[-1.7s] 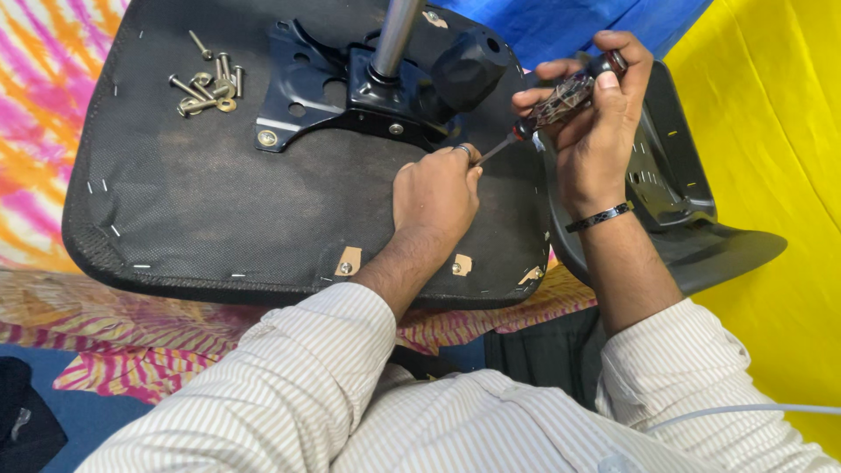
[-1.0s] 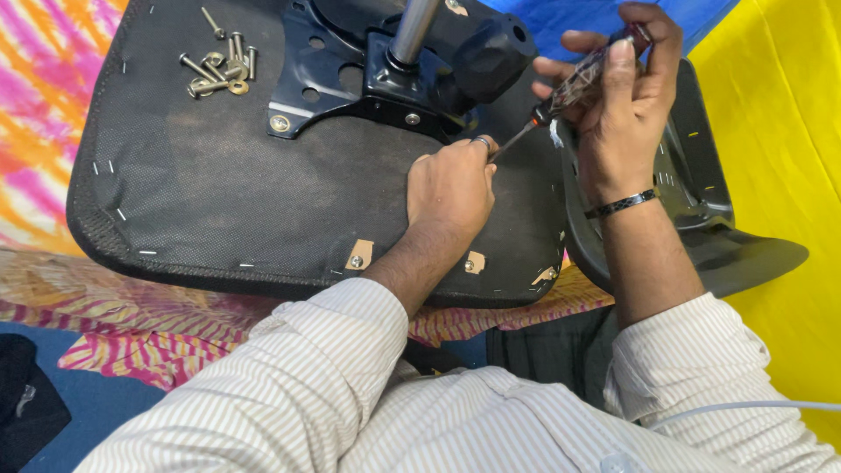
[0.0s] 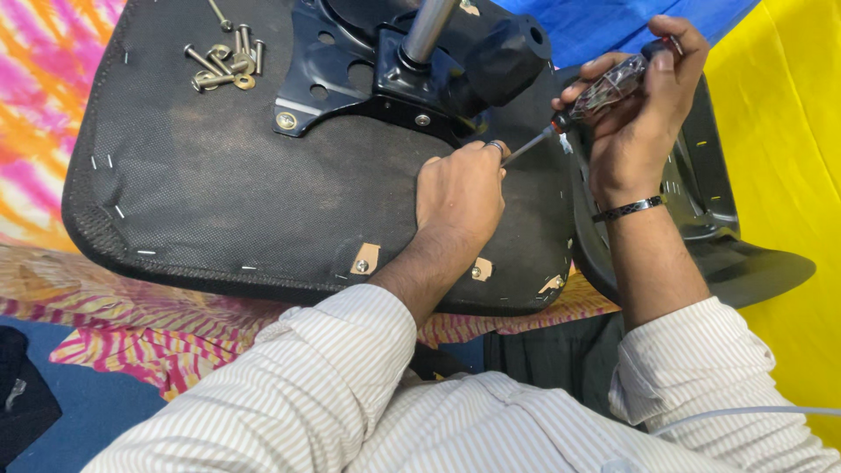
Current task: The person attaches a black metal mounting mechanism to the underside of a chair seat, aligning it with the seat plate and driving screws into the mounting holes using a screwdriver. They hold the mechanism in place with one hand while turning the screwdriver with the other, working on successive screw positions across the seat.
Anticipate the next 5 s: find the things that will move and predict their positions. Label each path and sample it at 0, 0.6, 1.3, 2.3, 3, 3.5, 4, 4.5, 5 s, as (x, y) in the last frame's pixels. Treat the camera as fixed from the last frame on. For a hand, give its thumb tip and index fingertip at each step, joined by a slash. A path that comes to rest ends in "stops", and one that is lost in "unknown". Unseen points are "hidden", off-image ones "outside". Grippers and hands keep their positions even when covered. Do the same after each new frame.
screwdriver with clear and black handle: (591, 101) (589, 100) (587, 101) (585, 100) (568, 99) (561, 96) (490, 88) (567, 118) (592, 135)
left hand: (501, 173)/(503, 158) (499, 174)/(497, 157) (489, 179)/(497, 159) (500, 174)/(499, 167) (508, 177)/(499, 153) (496, 166)/(496, 155) (482, 169)/(489, 154) (476, 186)/(487, 171) (481, 187)/(483, 175)
right hand: (667, 56)/(658, 33) (660, 64)/(659, 30) (614, 66)/(654, 18) (607, 79)/(654, 20) (576, 56)/(638, 18) (573, 83)/(623, 24) (556, 101)/(575, 49) (580, 99)/(595, 47) (614, 88)/(615, 61)

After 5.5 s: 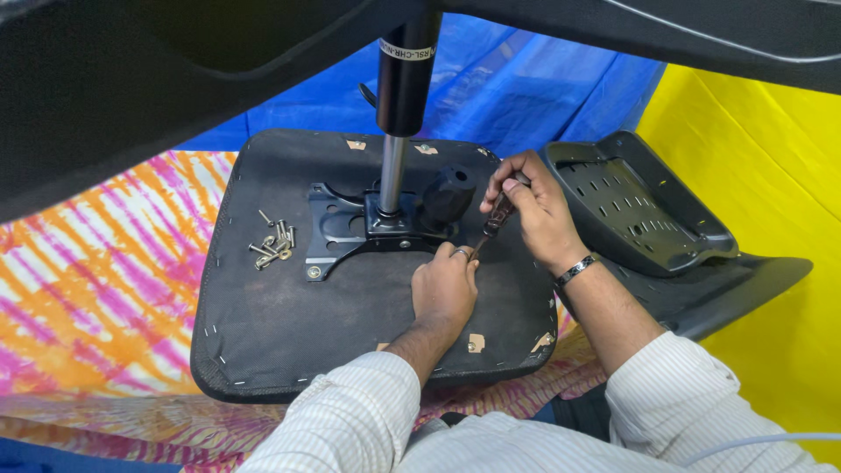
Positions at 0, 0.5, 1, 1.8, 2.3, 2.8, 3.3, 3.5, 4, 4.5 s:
right hand: (512, 181)/(501, 177) (507, 185)/(500, 177) (492, 182)/(511, 175) (525, 183)/(501, 173) (526, 177)/(497, 176) (504, 175)/(500, 166) (483, 179)/(500, 166) (503, 174)/(488, 164) (490, 176)/(479, 179) (491, 178)/(495, 177)

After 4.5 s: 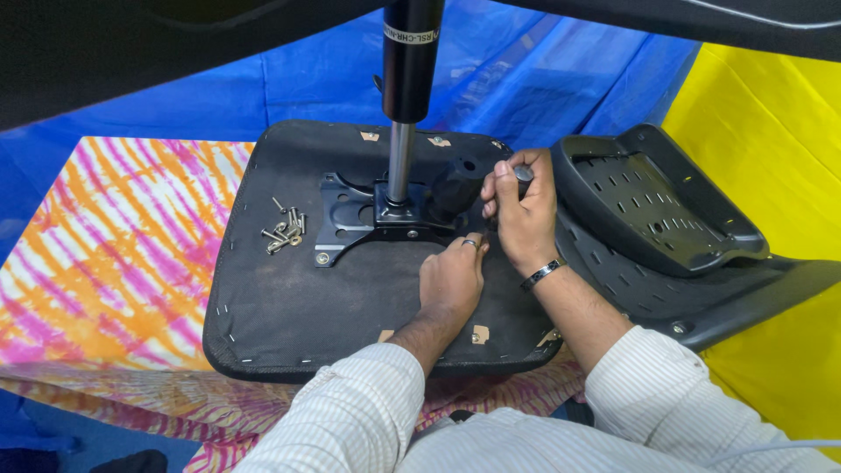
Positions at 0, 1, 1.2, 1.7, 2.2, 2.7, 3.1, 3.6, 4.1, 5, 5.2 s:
right hand: (500, 166)/(506, 165) (500, 163)/(489, 161) (490, 163)/(507, 160) (491, 161)/(504, 158) (525, 146)/(508, 149) (525, 154)/(498, 153) (495, 156)/(508, 163) (521, 153)/(508, 163) (520, 152)/(506, 144) (532, 148)/(515, 170) (553, 150)/(509, 162)

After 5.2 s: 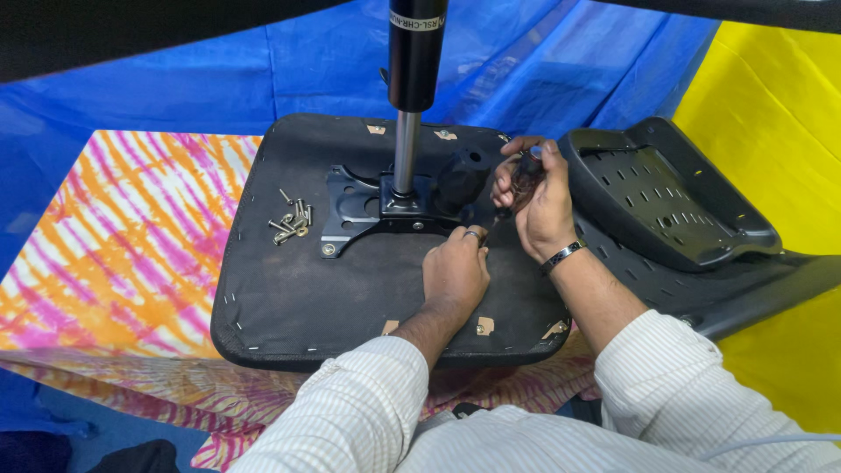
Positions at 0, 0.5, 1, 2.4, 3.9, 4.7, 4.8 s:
screwdriver with clear and black handle: (514, 197) (516, 198) (508, 201) (507, 194) (501, 190) (497, 192) (494, 191)
right hand: (554, 140)/(511, 153) (528, 146)/(514, 155) (507, 140)/(512, 167) (537, 138)/(514, 146) (523, 148)/(504, 147) (517, 153)/(512, 142) (508, 151)/(506, 141)

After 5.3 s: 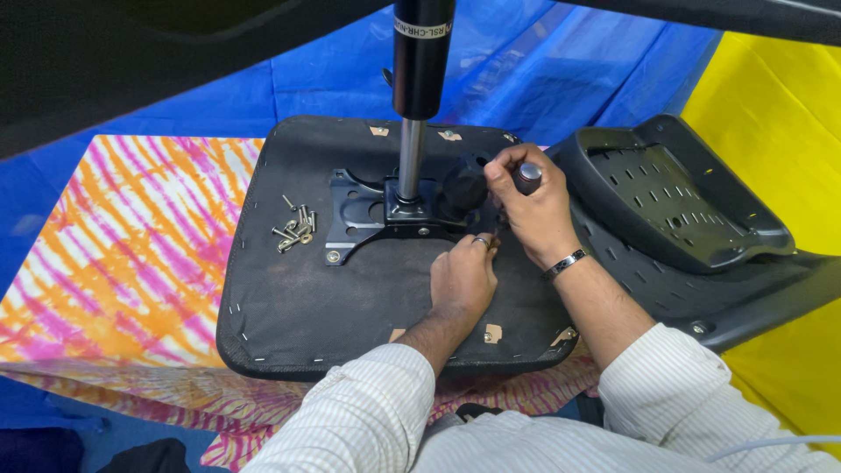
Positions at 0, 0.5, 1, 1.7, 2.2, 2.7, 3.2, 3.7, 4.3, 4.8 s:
right hand: (492, 169)/(496, 171) (517, 162)/(535, 165) (503, 177)/(527, 150) (507, 174)/(532, 148) (510, 170)/(537, 141) (521, 173)/(525, 149) (496, 173)/(524, 153) (515, 169)/(512, 144) (513, 173)/(526, 149) (537, 160)/(521, 151)

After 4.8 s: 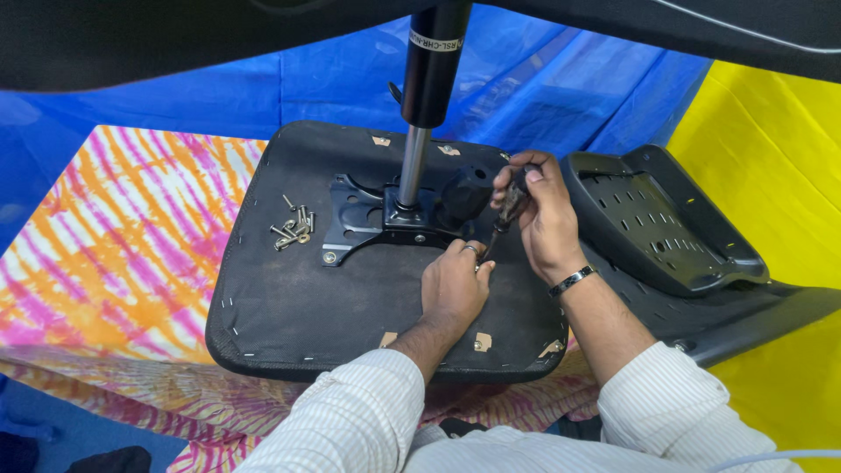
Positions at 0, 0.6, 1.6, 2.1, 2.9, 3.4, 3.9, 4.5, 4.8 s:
right hand: (530, 171)/(514, 162) (515, 170)/(497, 158) (502, 180)/(514, 154) (498, 187)/(505, 165) (491, 193)/(513, 166) (489, 192)/(495, 171) (486, 179)/(507, 167) (531, 160)/(528, 149) (512, 183)/(521, 161)

